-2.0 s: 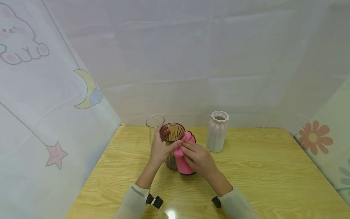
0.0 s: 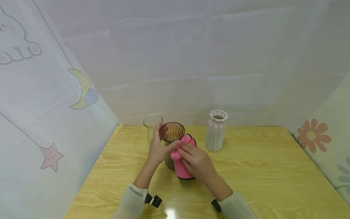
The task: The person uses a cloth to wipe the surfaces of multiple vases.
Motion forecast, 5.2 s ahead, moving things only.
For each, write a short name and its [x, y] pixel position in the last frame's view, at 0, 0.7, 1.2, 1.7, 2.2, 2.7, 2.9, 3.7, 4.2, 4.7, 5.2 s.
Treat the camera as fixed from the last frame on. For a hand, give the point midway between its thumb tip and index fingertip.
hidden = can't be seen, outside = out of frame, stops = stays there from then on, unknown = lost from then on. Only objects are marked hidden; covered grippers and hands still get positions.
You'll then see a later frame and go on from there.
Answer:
pink cleaning cloth: [183, 158] [183, 161] [184, 167] [186, 170] [184, 155] [183, 153] [183, 155] [187, 170] [187, 167] [185, 153] [185, 160]
right hand: [181, 153] [181, 157] [181, 163] [182, 165] [183, 151] [181, 149] [182, 151] [183, 165] [186, 160] [184, 150] [185, 157]

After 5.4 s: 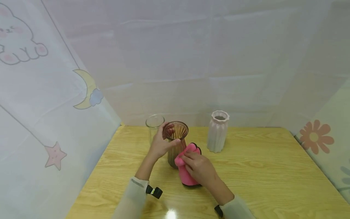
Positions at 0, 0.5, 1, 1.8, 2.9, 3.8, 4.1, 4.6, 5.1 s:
pink cleaning cloth: [188, 165] [190, 173] [189, 163] [187, 159] [189, 171] [186, 158] [186, 165] [189, 173] [189, 162]
right hand: [186, 161] [185, 167] [188, 159] [186, 155] [187, 164] [186, 153] [186, 161] [185, 168] [189, 157]

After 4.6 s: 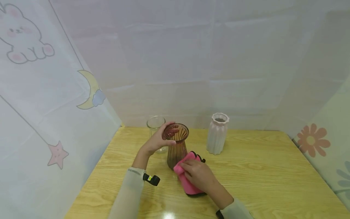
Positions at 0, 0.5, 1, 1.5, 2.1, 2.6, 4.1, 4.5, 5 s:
pink cleaning cloth: [189, 173] [190, 163] [188, 155] [187, 164] [189, 174] [190, 158] [190, 173] [191, 165] [190, 153]
right hand: [185, 169] [190, 158] [187, 152] [186, 161] [185, 169] [189, 153] [188, 169] [191, 160] [188, 149]

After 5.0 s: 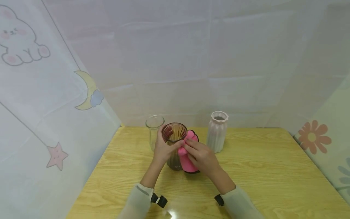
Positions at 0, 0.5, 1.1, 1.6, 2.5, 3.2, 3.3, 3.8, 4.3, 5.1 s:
brown ribbed glass vase: [175, 147] [174, 147] [175, 147] [175, 147] [174, 145] [175, 143] [174, 143] [176, 141] [179, 138] [181, 134]
pink cleaning cloth: [189, 152] [187, 159] [189, 169] [189, 170] [185, 156] [188, 163] [189, 163] [191, 162] [196, 158] [212, 157]
left hand: [177, 132] [177, 132] [176, 132] [172, 131] [176, 131] [176, 128] [176, 128] [178, 125] [181, 121] [183, 117]
right hand: [187, 148] [185, 155] [186, 166] [188, 165] [184, 151] [186, 160] [186, 160] [190, 157] [197, 154] [214, 153]

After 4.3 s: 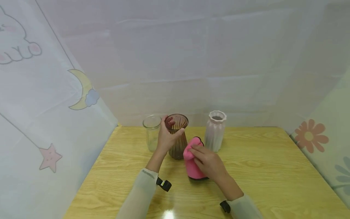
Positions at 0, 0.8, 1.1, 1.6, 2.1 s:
brown ribbed glass vase: [177, 138] [179, 134] [179, 133] [181, 131] [183, 135]
pink cleaning cloth: [194, 159] [211, 158] [219, 157] [234, 157] [243, 154]
left hand: [179, 121] [180, 117] [181, 116] [182, 115] [191, 106]
right hand: [195, 154] [213, 153] [223, 152] [238, 152] [249, 148]

